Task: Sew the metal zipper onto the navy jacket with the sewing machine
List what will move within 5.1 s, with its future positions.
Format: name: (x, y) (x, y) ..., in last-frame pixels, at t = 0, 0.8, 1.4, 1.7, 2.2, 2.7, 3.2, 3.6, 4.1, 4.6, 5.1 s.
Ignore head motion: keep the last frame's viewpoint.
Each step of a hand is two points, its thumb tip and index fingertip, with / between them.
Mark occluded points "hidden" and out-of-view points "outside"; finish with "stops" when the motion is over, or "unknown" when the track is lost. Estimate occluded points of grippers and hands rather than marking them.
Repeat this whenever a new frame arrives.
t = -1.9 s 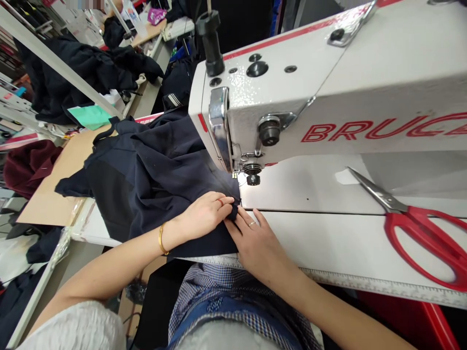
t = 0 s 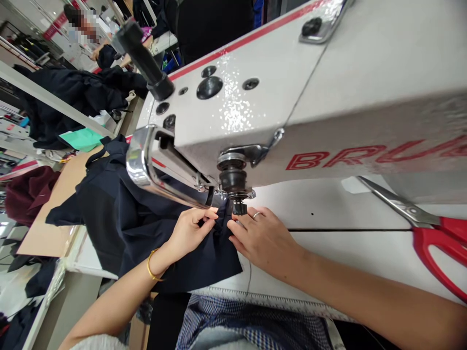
navy jacket: (142, 214) (142, 217) (136, 203) (136, 211) (138, 220) (131, 202) (128, 198) (134, 200) (134, 203) (121, 205) (119, 210)
left hand: (213, 218)/(215, 220) (210, 219)/(211, 222) (216, 215)/(223, 215) (214, 208)/(217, 210) (217, 211)/(223, 210) (220, 216)/(225, 210) (206, 235)/(224, 209) (206, 194)/(212, 195) (199, 193)/(203, 197) (190, 195)/(198, 191) (202, 212)/(208, 207)
right hand: (233, 234)/(235, 230) (234, 235)/(231, 225) (231, 228)/(228, 220) (231, 226)/(229, 217) (233, 223)/(233, 221) (234, 224)/(228, 214) (232, 215)/(233, 203) (232, 223)/(231, 216) (230, 212)/(232, 207) (216, 216)/(212, 205) (219, 245)/(218, 245)

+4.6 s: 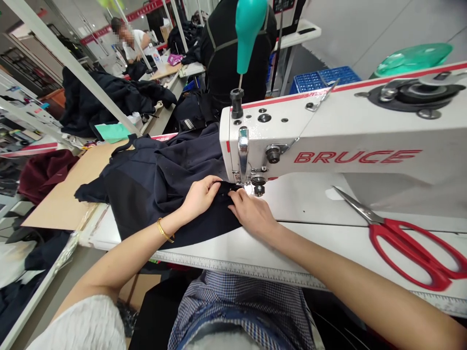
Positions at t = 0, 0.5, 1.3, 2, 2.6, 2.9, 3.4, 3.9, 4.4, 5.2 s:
left hand: (219, 183)/(222, 183) (228, 196)/(230, 195) (229, 207)/(233, 208) (229, 212)/(239, 200) (233, 215)/(241, 209) (237, 208)/(241, 205) (236, 210)/(243, 205) (235, 207)/(239, 205) (221, 188)/(223, 185) (232, 192)/(235, 192)
right hand: (233, 205)/(230, 196) (236, 223)/(233, 225) (234, 206)/(239, 206) (236, 233)/(235, 225) (233, 235)/(231, 222) (230, 231)/(230, 219) (255, 185)/(255, 194) (250, 196)/(248, 199) (238, 207)/(241, 203) (240, 204)/(243, 198)

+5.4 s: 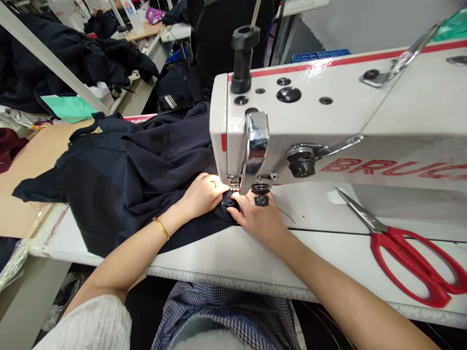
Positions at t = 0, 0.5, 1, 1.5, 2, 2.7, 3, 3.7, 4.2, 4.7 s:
navy jacket: (135, 175) (138, 173) (139, 174) (138, 172) (138, 170) (135, 169) (135, 168) (133, 168) (132, 168) (125, 171)
left hand: (223, 191)/(227, 191) (219, 215)/(231, 208) (233, 213)/(236, 208) (230, 212)/(234, 208) (230, 203)/(231, 199) (229, 197)/(228, 195) (229, 195)/(228, 194) (227, 198)/(229, 197) (225, 188)/(227, 189) (224, 190)/(225, 187)
right hand: (231, 207)/(235, 197) (235, 234)/(233, 217) (226, 233)/(226, 218) (233, 221)/(231, 215) (235, 209)/(235, 200) (237, 206)/(239, 199) (234, 211)/(231, 202) (234, 210)/(233, 202) (241, 199)/(239, 201) (249, 190)/(246, 200)

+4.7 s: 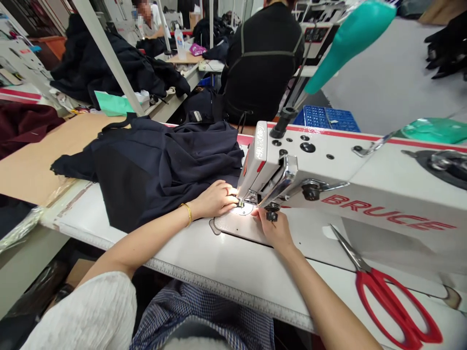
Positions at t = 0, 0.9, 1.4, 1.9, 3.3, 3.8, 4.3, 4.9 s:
navy jacket: (157, 167) (148, 196) (152, 193) (151, 190) (151, 196) (116, 206) (169, 198) (170, 198)
red-handled scissors: (369, 275) (369, 275) (365, 281) (362, 286) (381, 285) (371, 283) stops
left hand: (235, 203)/(236, 201) (184, 258)/(194, 234) (203, 286)/(208, 255) (199, 286)/(205, 264) (159, 202)/(146, 191) (234, 234)/(212, 231) (186, 245)/(194, 218) (197, 259)/(205, 240)
right hand: (258, 207)/(252, 217) (230, 275)/(217, 281) unknown

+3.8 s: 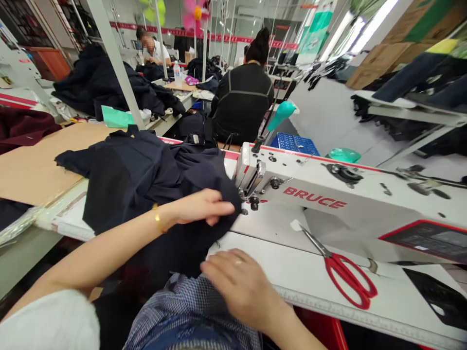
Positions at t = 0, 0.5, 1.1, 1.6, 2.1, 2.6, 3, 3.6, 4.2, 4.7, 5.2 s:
navy jacket: (153, 190) (170, 197) (173, 194) (177, 202) (177, 202) (161, 212) (150, 195) (145, 188) (143, 183) (167, 189) (167, 184)
left hand: (234, 209)/(218, 210) (189, 237)/(195, 214) (200, 245)/(205, 231) (181, 240)/(182, 219) (245, 254)/(269, 258) (169, 184)/(174, 178) (83, 159)/(90, 154) (196, 223)/(213, 210) (154, 229)/(154, 227) (235, 221)/(232, 219) (229, 198)/(223, 198)
right hand: (227, 270)/(207, 261) (226, 246)/(233, 225) (205, 262)/(207, 238) (216, 271)/(226, 249) (182, 293)/(180, 300) (165, 288)/(161, 273) (197, 231)/(187, 225) (193, 237)/(187, 230) (196, 232)/(193, 230) (229, 240)/(234, 253) (227, 226)/(226, 214)

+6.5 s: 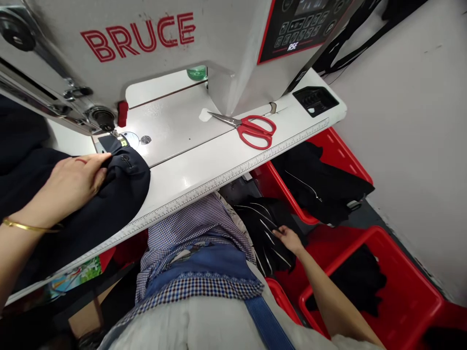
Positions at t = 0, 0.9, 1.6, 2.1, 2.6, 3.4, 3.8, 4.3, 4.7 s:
navy jacket: (44, 175) outside outside outside outside outside outside outside outside
metal zipper with black tape: (269, 231) (51, 299) (95, 255) (90, 243) (93, 271) (98, 237) (141, 196) (138, 188) (137, 186)
left hand: (108, 167)/(110, 154) outside/(42, 196) outside/(20, 224) (74, 247)/(102, 201) (80, 245)/(118, 225) (92, 182)/(118, 191) (109, 160)/(116, 156) (120, 167)/(121, 167) (115, 165)/(119, 153)
right hand: (277, 229)/(280, 233) (100, 316)/(59, 323) (154, 237)/(126, 246) (87, 243)/(81, 232) (109, 230)/(100, 233) (125, 203)/(92, 210) (132, 149)/(117, 148) (123, 152)/(120, 157) (128, 155)/(121, 160)

